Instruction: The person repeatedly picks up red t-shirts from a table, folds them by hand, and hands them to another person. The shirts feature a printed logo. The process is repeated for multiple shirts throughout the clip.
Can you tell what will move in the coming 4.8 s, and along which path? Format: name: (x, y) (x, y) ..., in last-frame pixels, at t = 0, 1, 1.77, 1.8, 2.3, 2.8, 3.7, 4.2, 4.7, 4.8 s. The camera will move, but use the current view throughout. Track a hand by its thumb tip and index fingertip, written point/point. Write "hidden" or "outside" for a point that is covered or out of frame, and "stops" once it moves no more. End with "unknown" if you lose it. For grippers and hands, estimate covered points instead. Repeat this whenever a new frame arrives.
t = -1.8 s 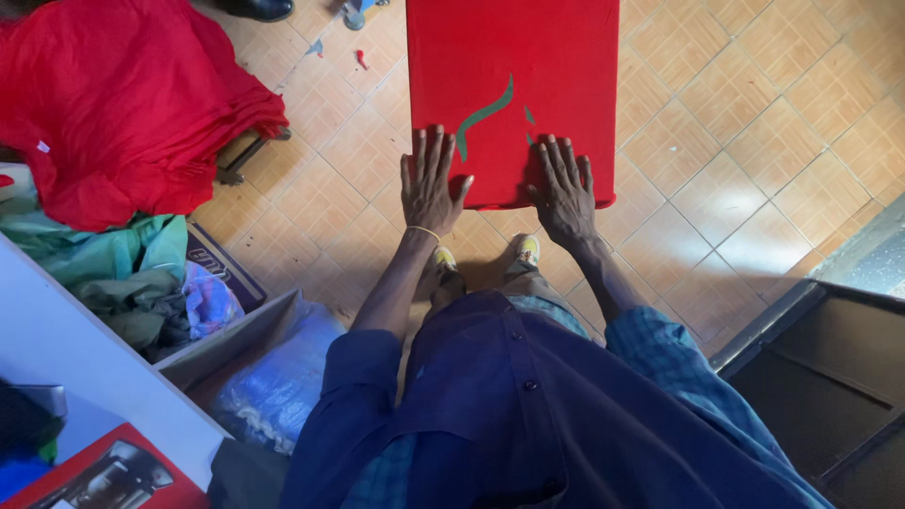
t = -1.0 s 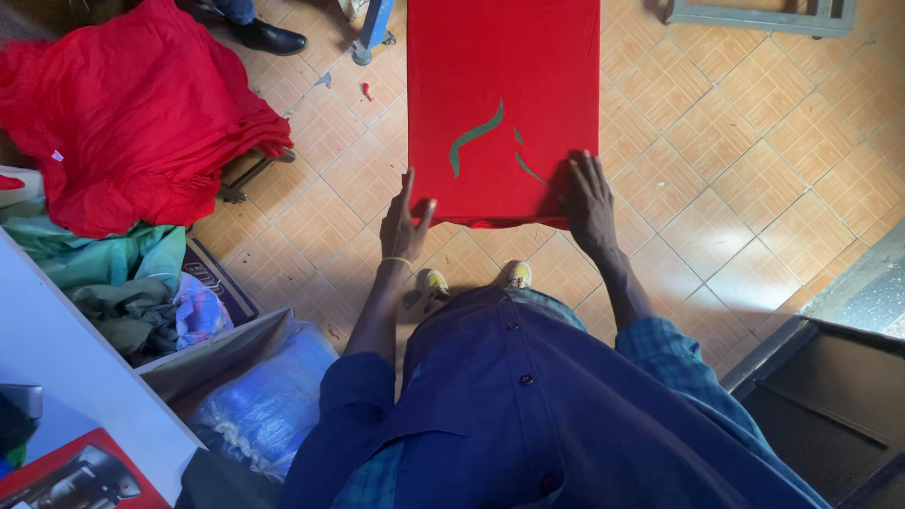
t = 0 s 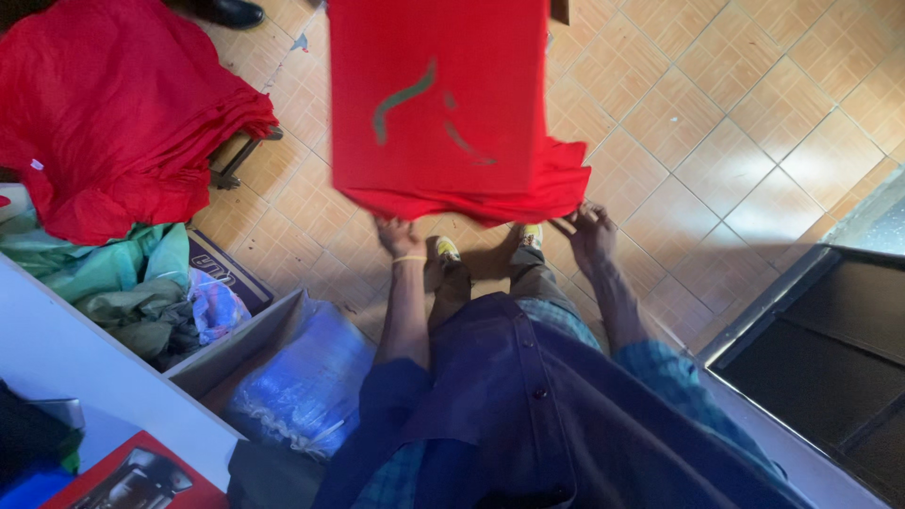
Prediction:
red t-shirt with green logo: hidden (579, 82) (519, 109) (521, 111) (510, 116) (515, 111) (513, 71) (506, 69) (505, 73) (506, 79)
left hand: (378, 215)/(378, 209) (529, 217)/(536, 210) (404, 204)/(412, 200) (402, 205)/(411, 199) (414, 231)/(387, 226) (410, 235)/(376, 221) (490, 142)/(471, 112) (492, 147)/(462, 109) (482, 175)/(460, 133) (478, 186)/(456, 148)
right hand: (576, 211)/(581, 205) (644, 200)/(633, 198) (629, 196)/(626, 196) (630, 200)/(628, 200) (621, 205)/(637, 204) (644, 196)/(648, 189) (624, 197)/(628, 175) (601, 233)/(592, 222) (552, 225)/(539, 219) (545, 233)/(531, 228)

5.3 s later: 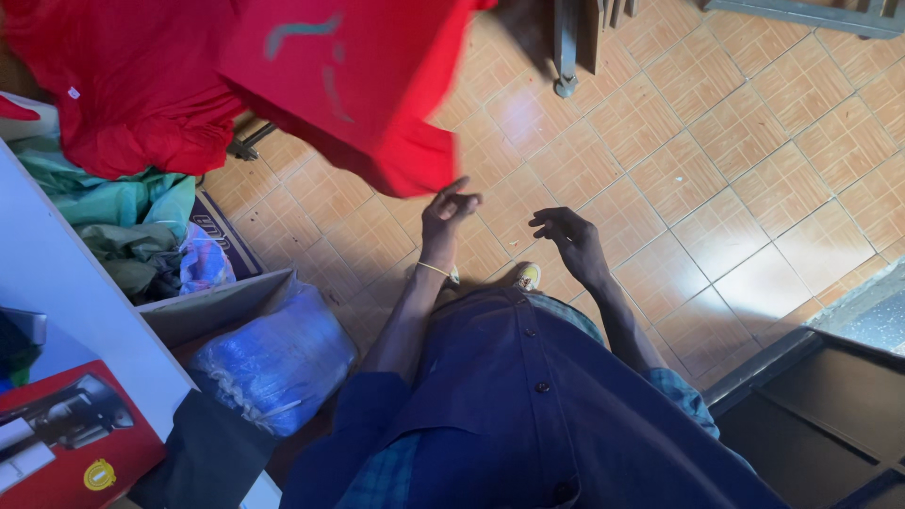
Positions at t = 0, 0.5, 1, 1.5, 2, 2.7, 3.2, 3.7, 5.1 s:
red t-shirt with green logo: hidden (707, 83) (707, 83) (504, 91) (495, 108) (487, 106) (492, 72) stops
left hand: (475, 201)/(466, 177) (514, 232)/(519, 226) (490, 232)/(493, 231) (398, 187)/(420, 173) (363, 216)/(357, 222) (359, 209)/(336, 202) (439, 165)/(426, 137) (493, 126)/(486, 86) (483, 212)/(481, 209)
right hand: (543, 224)/(534, 217) (557, 219)/(546, 218) (563, 223)/(554, 224) (569, 195)/(564, 191) (588, 260)/(594, 244) (603, 243)/(609, 232) (521, 185)/(532, 154) (503, 203)/(516, 165) (567, 208)/(565, 216)

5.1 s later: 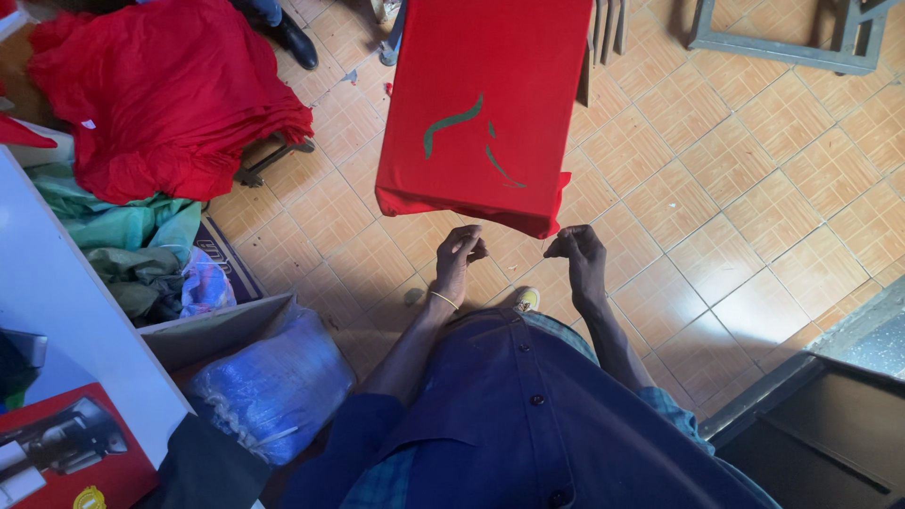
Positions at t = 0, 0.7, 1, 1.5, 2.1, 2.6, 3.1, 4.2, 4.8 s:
red t-shirt with green logo: hidden (778, 94) (778, 94) (499, 110) (476, 116) (478, 117) (481, 127) (482, 104) (482, 104)
left hand: (480, 233)/(479, 230) (476, 235)/(487, 245) (517, 241)/(518, 239) (484, 160)/(476, 127) (444, 154)/(440, 127) (443, 236)/(447, 236) (390, 203)/(420, 208) (375, 224)/(375, 217) (411, 219)/(417, 209)
right hand: (560, 229)/(559, 236) (546, 244)/(542, 245) (554, 249)/(550, 249) (552, 258)/(547, 255) (532, 263)/(525, 258) (516, 247)/(508, 246) (528, 238)/(529, 235) (583, 221)/(589, 206) (579, 223)/(577, 212)

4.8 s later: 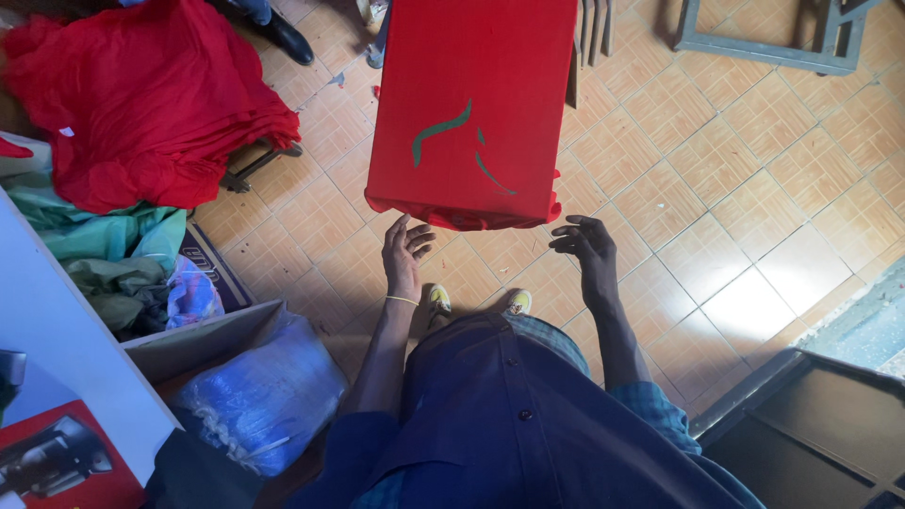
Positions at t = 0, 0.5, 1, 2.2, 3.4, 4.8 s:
left hand: (401, 225)/(407, 214) (384, 218)/(410, 206) (381, 223)/(413, 212) (475, 189)/(461, 154) (505, 277)/(493, 256) (451, 236)/(438, 219)
right hand: (570, 228)/(569, 216) (576, 225)/(569, 217) (588, 224)/(571, 224) (533, 261)/(525, 262) (502, 252)/(495, 253) (573, 228)/(571, 243)

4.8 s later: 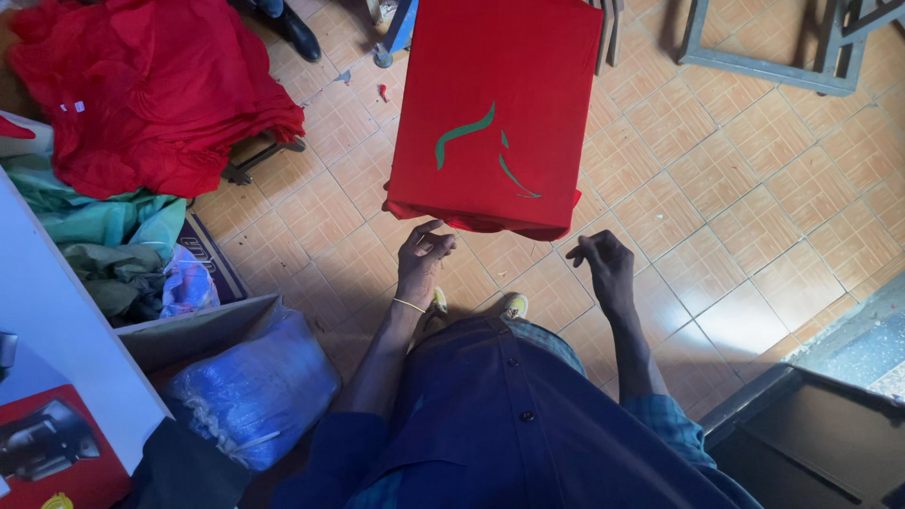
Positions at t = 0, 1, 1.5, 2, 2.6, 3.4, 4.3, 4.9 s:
left hand: (454, 237)/(441, 220) (463, 237)/(452, 224) (454, 234)/(446, 225) (452, 237)/(446, 230) (454, 236)/(451, 233) (463, 247)/(452, 233) (464, 246)/(453, 237) (467, 248)/(459, 238)
right hand: (575, 234)/(572, 249) (536, 247)/(530, 248) (530, 251)/(526, 251) (530, 251)/(525, 252) (530, 255)/(526, 255) stops

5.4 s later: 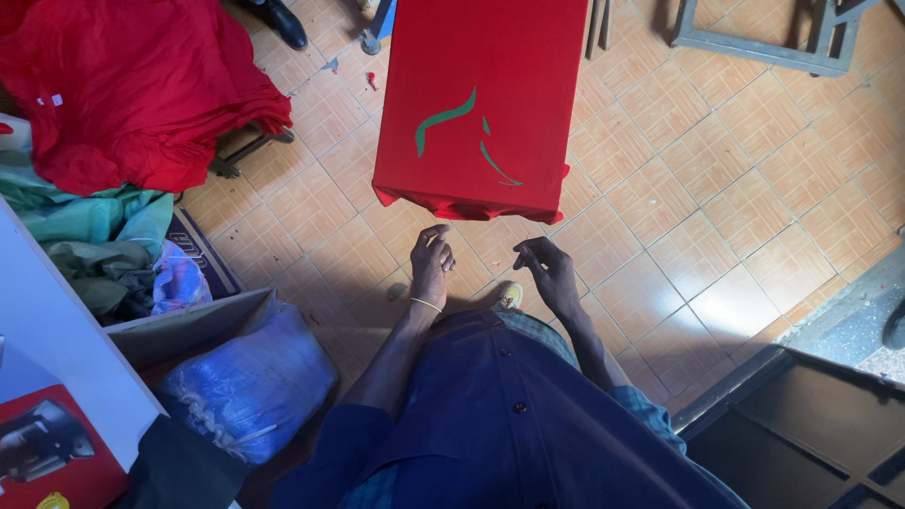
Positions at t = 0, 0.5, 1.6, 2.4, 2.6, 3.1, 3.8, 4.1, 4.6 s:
left hand: (445, 235)/(448, 229) (452, 234)/(451, 228) (436, 225)/(439, 221) (425, 216)/(423, 211) (420, 214)/(419, 205) (421, 210)/(418, 201) (419, 212)/(416, 209) (431, 223)/(418, 211) (431, 220)/(425, 224)
right hand: (521, 249)/(515, 248) (518, 248)/(514, 248) (514, 269)/(509, 257) (518, 262)/(514, 249) (531, 238)/(533, 216) (511, 264)/(504, 251) (520, 247)/(514, 241) (523, 247)/(515, 240) (523, 255)/(518, 249)

